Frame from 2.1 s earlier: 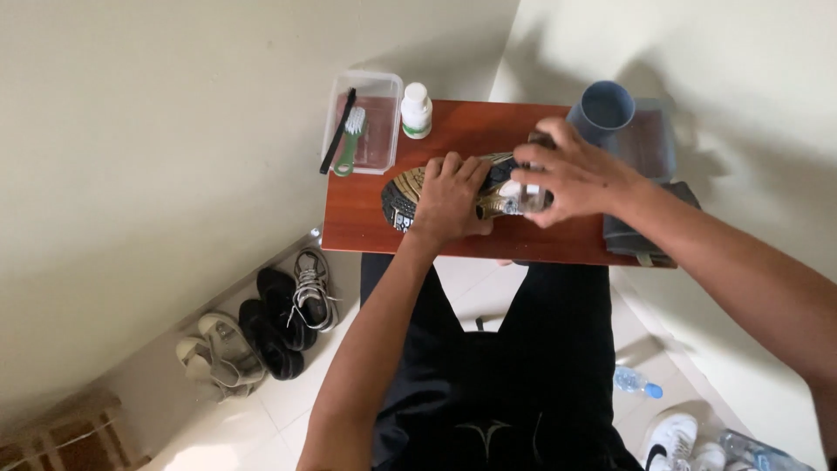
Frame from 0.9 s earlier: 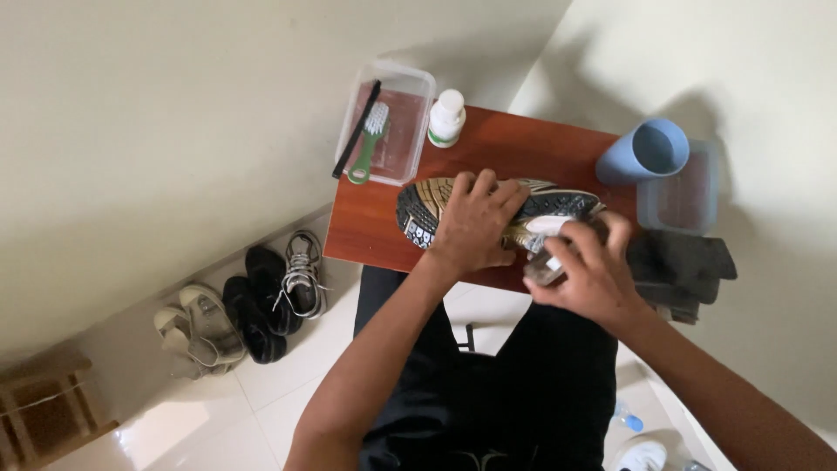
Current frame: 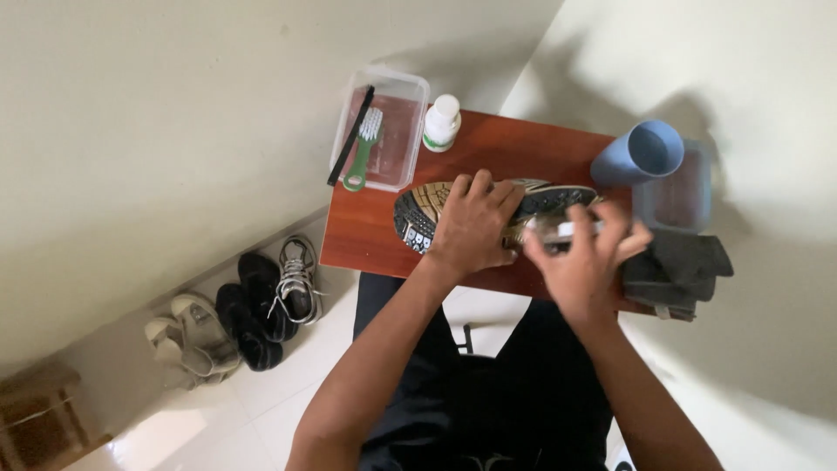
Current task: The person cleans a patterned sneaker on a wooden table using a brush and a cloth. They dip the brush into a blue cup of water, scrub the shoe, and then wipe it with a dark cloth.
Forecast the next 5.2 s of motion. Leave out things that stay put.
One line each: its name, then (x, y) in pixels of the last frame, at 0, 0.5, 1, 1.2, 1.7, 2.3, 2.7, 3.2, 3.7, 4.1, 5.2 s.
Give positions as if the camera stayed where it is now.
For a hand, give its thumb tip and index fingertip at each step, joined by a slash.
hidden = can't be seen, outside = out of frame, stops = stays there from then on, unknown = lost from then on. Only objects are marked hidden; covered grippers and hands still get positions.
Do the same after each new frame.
brown wooden scrub brush: (573, 230) (559, 225) (558, 226) (585, 215) (596, 210) (557, 226) (606, 208) (595, 213) (551, 222) (555, 223) (577, 213)
left hand: (512, 257)/(516, 195) (511, 238)/(519, 181) (513, 246)/(518, 186) (518, 247)/(517, 184) (520, 247)/(516, 185) (514, 243)/(516, 185) (519, 245)/(517, 183) (519, 250)/(514, 186) (515, 244)/(515, 187) (512, 240)/(515, 186) (519, 247)/(515, 184)
right hand: (533, 229)/(572, 213) (515, 227)/(552, 212) (515, 227)/(552, 213) (542, 209)/(581, 201) (554, 203)/(592, 194) (515, 230)/(548, 212) (561, 200)/(600, 196) (552, 210)/(588, 200) (509, 228)/(542, 209) (513, 225)/(547, 211) (535, 210)/(568, 199)

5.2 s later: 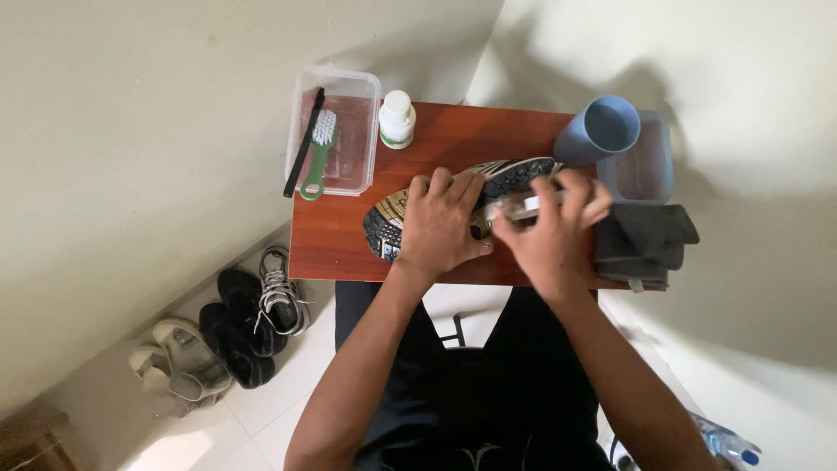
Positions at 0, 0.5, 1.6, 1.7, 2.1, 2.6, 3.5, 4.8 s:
brown wooden scrub brush: (544, 201) (546, 198) (572, 188) (550, 202) (522, 213) (561, 192) (515, 215) (521, 211)
right hand: (502, 202)/(533, 188) (507, 203)/(536, 186) (530, 186)/(562, 174) (510, 203)/(542, 188) (482, 223)/(510, 201) (522, 195)/(550, 178) (475, 228)/(503, 204) (477, 231)/(508, 203)

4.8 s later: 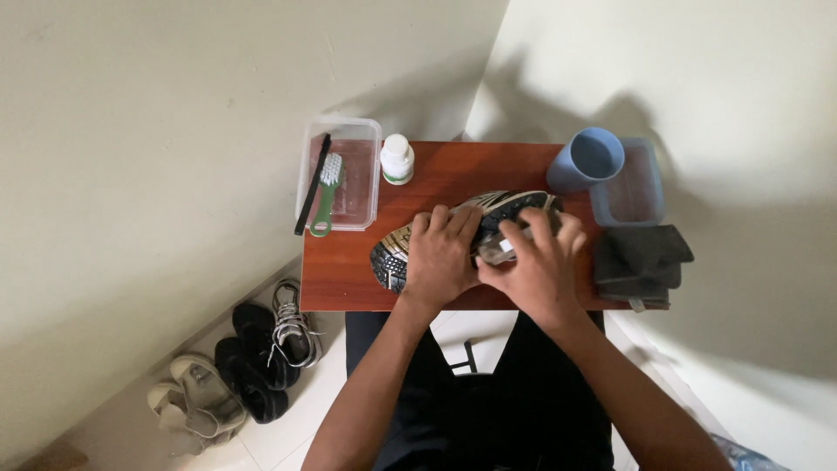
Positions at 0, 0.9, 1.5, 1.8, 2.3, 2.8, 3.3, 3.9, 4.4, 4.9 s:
brown wooden scrub brush: (518, 239) (516, 245) (547, 229) (556, 225) (600, 229) (519, 251) (524, 228) (540, 190) (526, 207) (492, 237)
left hand: (486, 266)/(478, 211) (485, 266)/(478, 212) (490, 265)/(478, 210) (491, 266)/(478, 212) (489, 268)/(477, 214) (484, 274)/(476, 218) (487, 281)/(476, 221) (486, 281)/(475, 219) (489, 290)/(478, 225) (481, 294)/(471, 225)
right hand: (477, 260)/(504, 233) (475, 256)/(503, 235) (503, 240)/(534, 217) (513, 234)/(544, 211) (551, 235)/(595, 217) (484, 266)/(506, 242) (502, 265)/(502, 225) (507, 225)/(519, 185) (500, 243)/(503, 199) (487, 276)/(479, 237)

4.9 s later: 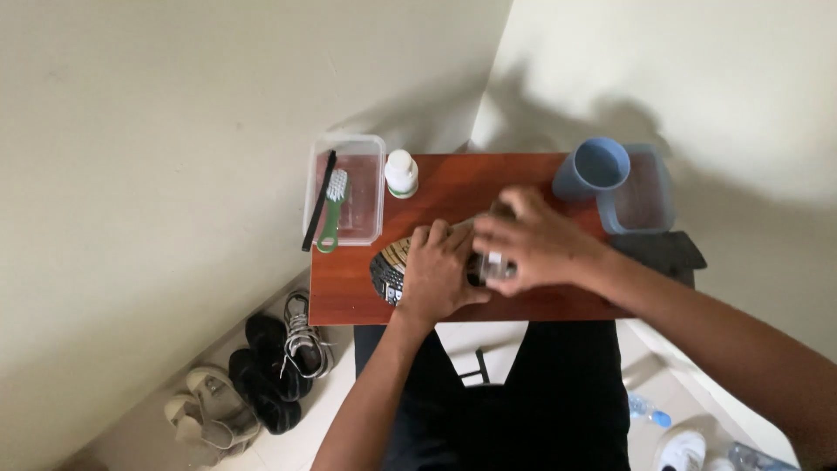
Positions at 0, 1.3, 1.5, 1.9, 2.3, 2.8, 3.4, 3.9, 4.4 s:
brown wooden scrub brush: (497, 243) (539, 206) (524, 231) (525, 221) (508, 252) (522, 234) (538, 230) (511, 235) (505, 229)
left hand: (488, 301)/(475, 232) (493, 289)/(479, 226) (493, 289)/(480, 229) (493, 289)/(478, 230) (505, 280)/(475, 232) stops
right hand: (493, 282)/(483, 244) (510, 247)/(519, 200) (501, 260)/(505, 216) (524, 234)/(513, 197) (501, 257)/(497, 225) (515, 243)/(520, 207) (528, 239)/(539, 202) (500, 242)/(510, 203) (496, 239)/(499, 201)

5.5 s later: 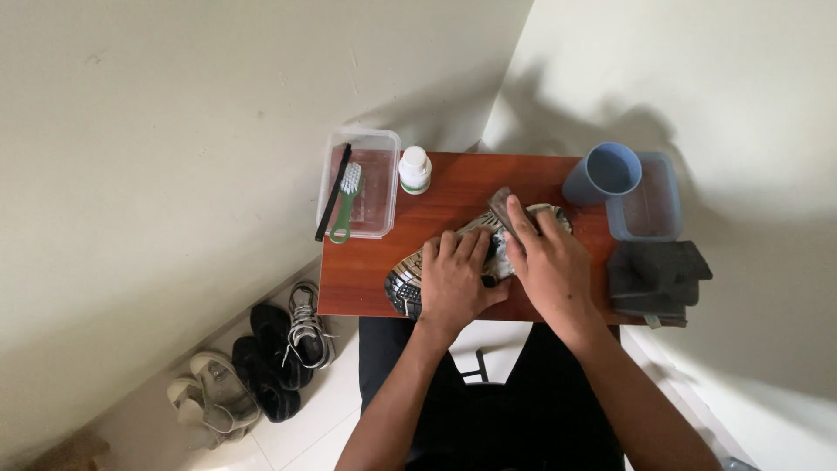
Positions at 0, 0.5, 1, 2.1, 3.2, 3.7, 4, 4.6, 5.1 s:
brown wooden scrub brush: (515, 226) (522, 230) (532, 259) (529, 259) (531, 244) (554, 233) (552, 217) (579, 225) (551, 242)
right hand: (510, 234)/(507, 200) (513, 235)/(514, 202) (522, 267)/(523, 233) (523, 265)/(518, 235) (528, 253)/(515, 224) (546, 243)/(552, 207) (541, 230)/(542, 196) (572, 238)/(575, 202) (564, 260)/(542, 232)

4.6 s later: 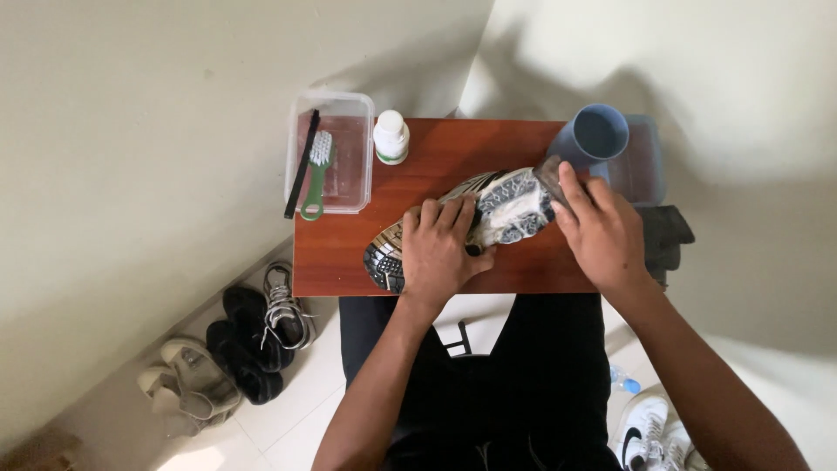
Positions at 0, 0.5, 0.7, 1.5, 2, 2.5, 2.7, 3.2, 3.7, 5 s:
brown wooden scrub brush: (565, 194) (536, 213) (537, 222) (527, 221) (580, 204) (569, 232) (592, 218) (547, 243) (542, 245) (506, 224)
right hand: (557, 207)/(561, 169) (548, 231)/(526, 202) (498, 253)/(523, 211) (487, 240)/(516, 218) (533, 212)/(577, 197) (521, 241)/(561, 224) (548, 219)/(588, 205) (540, 257)/(554, 220) (537, 256)/(540, 239) (497, 235)/(498, 206)

